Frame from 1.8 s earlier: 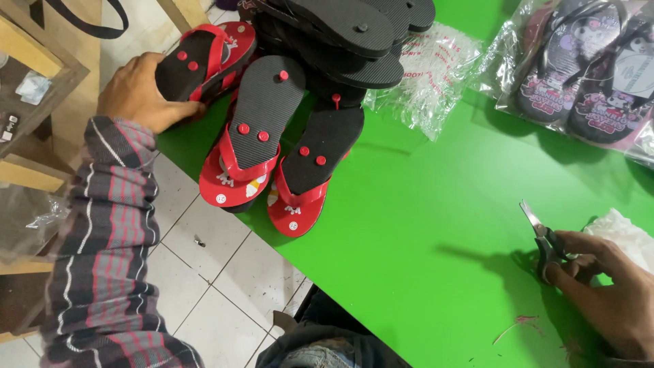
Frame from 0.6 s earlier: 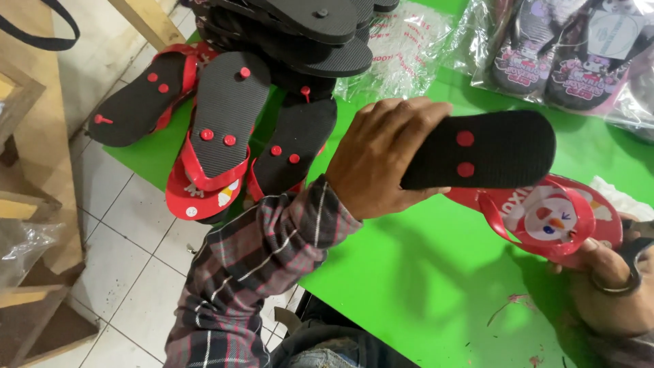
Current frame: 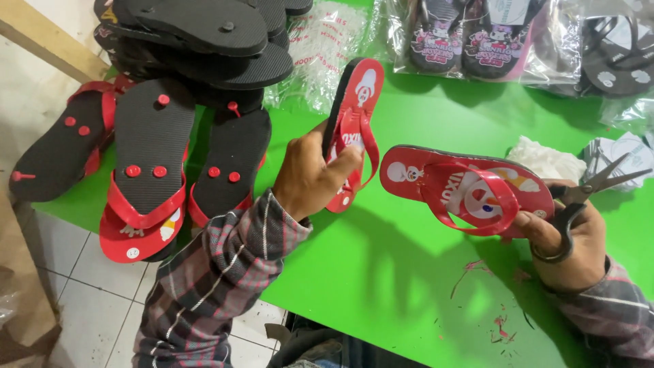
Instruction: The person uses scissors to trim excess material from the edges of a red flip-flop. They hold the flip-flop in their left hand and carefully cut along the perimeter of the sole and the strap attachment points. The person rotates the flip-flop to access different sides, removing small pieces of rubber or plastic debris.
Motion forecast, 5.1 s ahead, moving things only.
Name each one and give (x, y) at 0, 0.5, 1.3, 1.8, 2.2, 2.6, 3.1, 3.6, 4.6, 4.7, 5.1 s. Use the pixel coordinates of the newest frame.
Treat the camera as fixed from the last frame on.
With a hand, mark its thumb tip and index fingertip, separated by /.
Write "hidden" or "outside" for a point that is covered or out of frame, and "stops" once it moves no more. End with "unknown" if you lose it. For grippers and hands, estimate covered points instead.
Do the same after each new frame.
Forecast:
red cartoon flip-flop: (467, 190) (456, 197) (418, 188) (429, 185) (414, 189) (406, 190) (407, 186) (382, 156) (383, 162) (385, 164) (387, 168)
red cartoon flip-flop: (352, 133) (353, 149) (348, 140) stops
black-handled scissors: (578, 196) (572, 231) (535, 211) (550, 214) (524, 244) (514, 251) (492, 261) (484, 245) (463, 246) stops
left hand: (359, 147)/(353, 154) (368, 154)/(342, 108) (386, 167)/(376, 144) (391, 224)/(377, 131) (389, 188)/(368, 131) (390, 178)/(375, 123) (415, 239)/(403, 143) (396, 192)/(372, 132) (388, 183)/(373, 136) (390, 186)/(376, 138) (384, 185)/(374, 129)
right hand: (514, 213)/(523, 194) (506, 235)/(534, 207) (477, 237)/(493, 183) (486, 231)/(512, 183) (478, 245)/(490, 219) (461, 271)/(464, 238) (443, 275)/(445, 251) (459, 270)/(475, 222) (452, 259)/(473, 229) (455, 257)/(471, 230) (464, 257)/(476, 230)

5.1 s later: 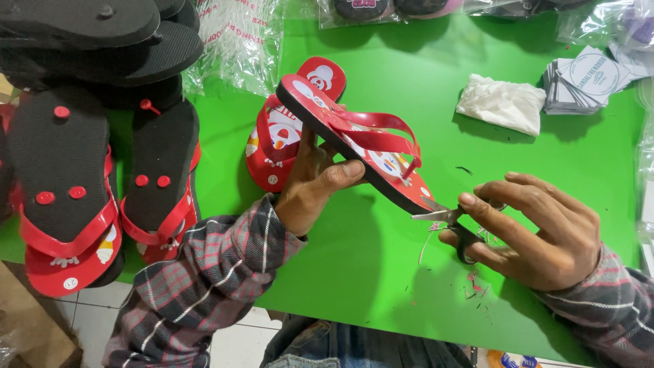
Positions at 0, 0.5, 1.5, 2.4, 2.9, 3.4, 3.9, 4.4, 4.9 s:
left hand: (357, 165)/(339, 102) (355, 165)/(342, 108) (357, 168)/(340, 108) (357, 166)/(340, 105) (362, 172)/(343, 107) (371, 179)/(352, 116) (363, 173)/(343, 111) (361, 173)/(345, 118) (367, 179)/(346, 116)
right hand: (455, 230)/(465, 199) (451, 241)/(465, 209) (454, 244)/(466, 214) (470, 249)/(466, 214) (455, 243)/(462, 214) (460, 241)/(461, 213) (468, 250)/(461, 209) (475, 245)/(466, 215) (470, 250)/(466, 217)

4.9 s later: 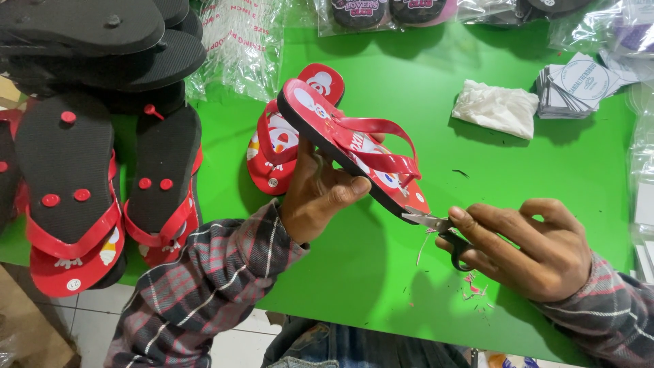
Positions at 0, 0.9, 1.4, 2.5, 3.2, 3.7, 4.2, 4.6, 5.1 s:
red cartoon flip-flop: (354, 149) (355, 150) (357, 152) (360, 154) (360, 156) (338, 167) (340, 159) (357, 157) (357, 155)
black-handled scissors: (446, 227) (445, 227) (445, 228) (446, 227) (444, 227) (481, 212) (456, 225) (451, 226) (450, 226)
left hand: (365, 181)/(344, 121) (369, 185)/(343, 120) (371, 189)/(345, 123) (377, 197)/(351, 135) (376, 200)/(353, 132) (323, 172)/(343, 161) (343, 184)/(346, 194) (363, 187)/(347, 128) (363, 180)/(350, 131)
right hand: (466, 250)/(462, 219) (461, 249)/(461, 217) (448, 243)/(456, 213) (452, 245)/(456, 210) (462, 252)/(456, 214) (453, 224)/(503, 196) (466, 247)/(466, 208) (465, 250)/(464, 210) (461, 244)/(462, 217)

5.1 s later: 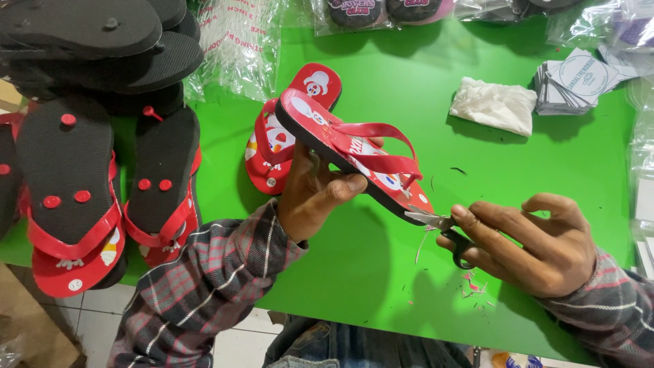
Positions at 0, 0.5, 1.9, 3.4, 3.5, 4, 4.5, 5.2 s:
red cartoon flip-flop: (355, 154) (355, 154) (360, 157) (365, 161) (368, 163) stops
left hand: (361, 180)/(347, 131) (361, 181)/(348, 135) (371, 192)/(345, 129) (382, 200)/(354, 135) (383, 201)/(355, 137) (384, 202)/(360, 141) (384, 203)/(360, 140) (385, 202)/(357, 136)
right hand: (460, 243)/(461, 215) (456, 249)/(456, 210) (446, 244)/(454, 209) (450, 241)/(457, 214) (461, 244)/(458, 214) (451, 245)/(454, 206) (462, 243)/(456, 211) (462, 244)/(458, 212)

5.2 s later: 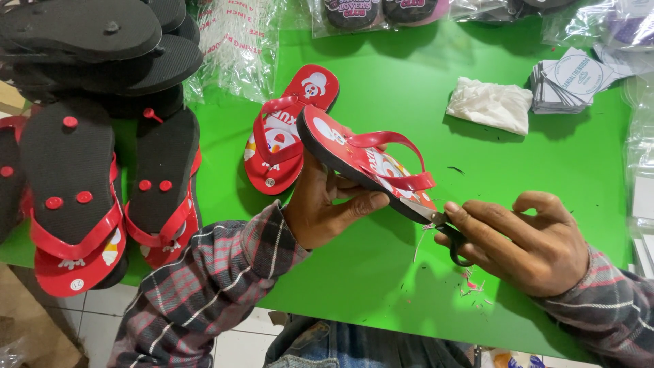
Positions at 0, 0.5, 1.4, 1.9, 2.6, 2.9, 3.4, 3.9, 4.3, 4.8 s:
red cartoon flip-flop: (368, 164) (369, 166) (370, 167) (373, 168) (375, 171) (377, 172) (377, 173) (379, 175) (380, 173) (366, 162)
left hand: (382, 201)/(354, 137) (384, 203)/(358, 139) (385, 204)/(360, 141) (386, 205)/(356, 139) (389, 211)/(360, 142) (392, 215)/(362, 145) (392, 215)/(363, 149) (393, 216)/(365, 150) (393, 215)/(364, 150) (377, 197)/(366, 147)
right hand: (459, 242)/(454, 210) (440, 242)/(449, 209) (451, 243)/(451, 209) (458, 244)/(453, 209) (453, 244)/(451, 210) (439, 241)/(448, 207) (453, 243)/(450, 209) (457, 245)/(451, 209) (454, 241)/(450, 207) (440, 234)/(458, 205)

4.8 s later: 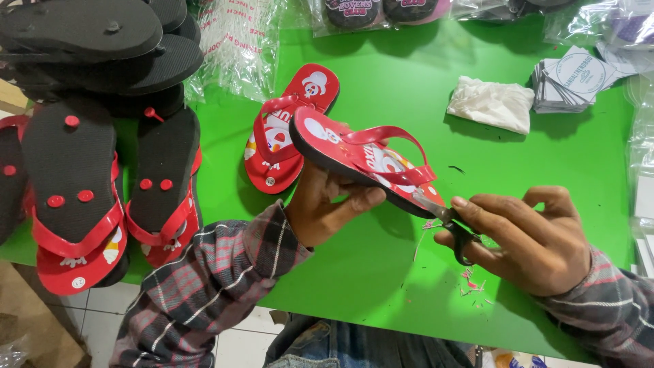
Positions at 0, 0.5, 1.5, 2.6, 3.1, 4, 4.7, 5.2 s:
red cartoon flip-flop: (366, 162) (370, 178) (423, 174) (401, 122) (403, 113) (397, 125) (405, 144) (405, 147)
black-handled scissors: (450, 218) (456, 224) (471, 253) (458, 197) (468, 186) (444, 215) (454, 207) (451, 213)
left hand: (377, 196)/(366, 146) (372, 201)/(370, 146) (420, 222)/(418, 196) (391, 190)/(398, 167) (401, 205)/(390, 162) (394, 202)/(394, 167) (399, 207)/(402, 172) (402, 212)/(406, 178)
right hand: (441, 234)/(458, 204) (463, 232)/(463, 208) (481, 245)/(470, 225) (475, 203)/(461, 179) (461, 186)/(477, 167) (459, 219)/(450, 194) (467, 209)/(452, 180) (459, 218)/(453, 189)

